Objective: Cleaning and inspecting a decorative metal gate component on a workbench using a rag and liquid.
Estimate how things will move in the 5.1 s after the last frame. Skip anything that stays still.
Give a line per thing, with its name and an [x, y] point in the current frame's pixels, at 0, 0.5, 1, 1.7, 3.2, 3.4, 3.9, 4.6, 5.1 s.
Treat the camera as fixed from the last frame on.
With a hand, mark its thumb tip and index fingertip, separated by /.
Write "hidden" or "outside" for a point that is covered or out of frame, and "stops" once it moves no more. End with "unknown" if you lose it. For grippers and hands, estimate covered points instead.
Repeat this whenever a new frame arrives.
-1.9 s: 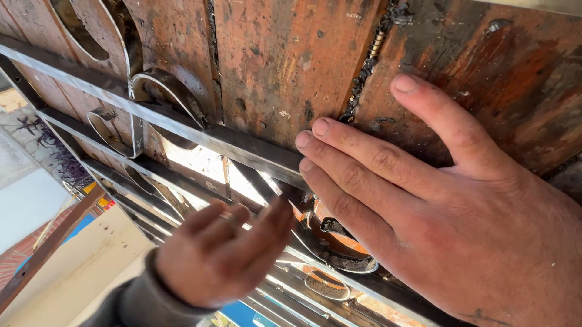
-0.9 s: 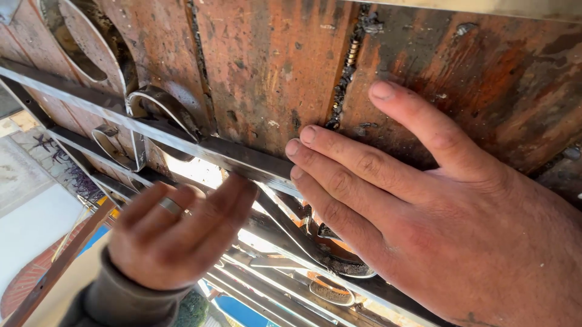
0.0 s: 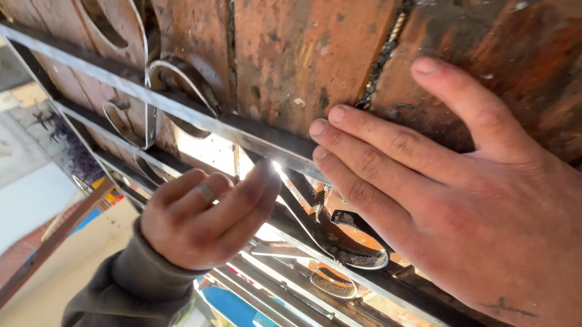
left hand: [264, 202]/[282, 190] [268, 221]/[287, 210] [291, 239]/[307, 223] [265, 211]/[286, 195] [269, 216]/[294, 201] [265, 216]/[290, 198] [276, 230]/[297, 214] [260, 217]/[282, 199] [290, 245]/[316, 232]
right hand: [373, 219]/[323, 161] [380, 220]/[333, 157] [370, 213]/[327, 156] [374, 211]/[329, 153] [381, 221]/[332, 154] [379, 217]/[329, 150] [383, 222]/[330, 153] [378, 225]/[325, 158] [377, 223]/[323, 163]

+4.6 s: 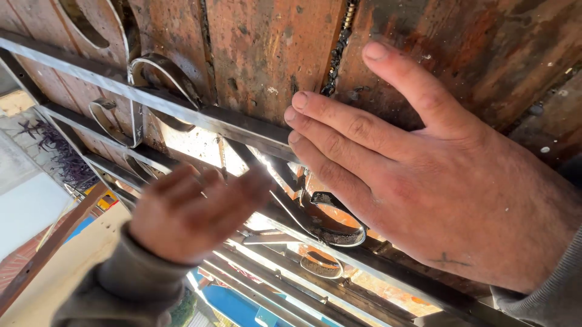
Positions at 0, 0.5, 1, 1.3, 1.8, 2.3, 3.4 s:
red and white checkered rag: hidden hidden hidden hidden hidden [285, 133] [351, 80]
left hand: [245, 202]/[266, 184] [276, 228]/[300, 214] [228, 217]/[249, 185] [300, 278]/[300, 269] outside outside outside
right hand: [352, 199]/[301, 139] [352, 198]/[299, 144] [340, 207]/[293, 156] unknown

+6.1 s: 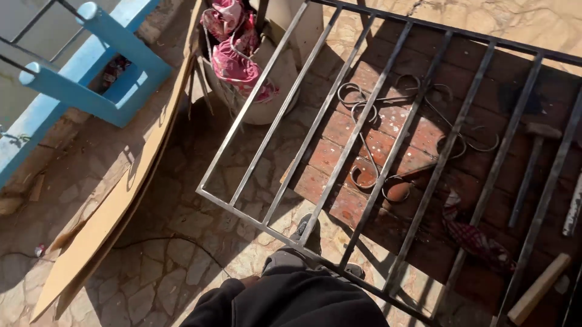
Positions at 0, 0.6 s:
left hand: [269, 278]/[267, 283] [365, 229]/[372, 225]
right hand: [578, 191]/[581, 181] [378, 225]/[388, 225]

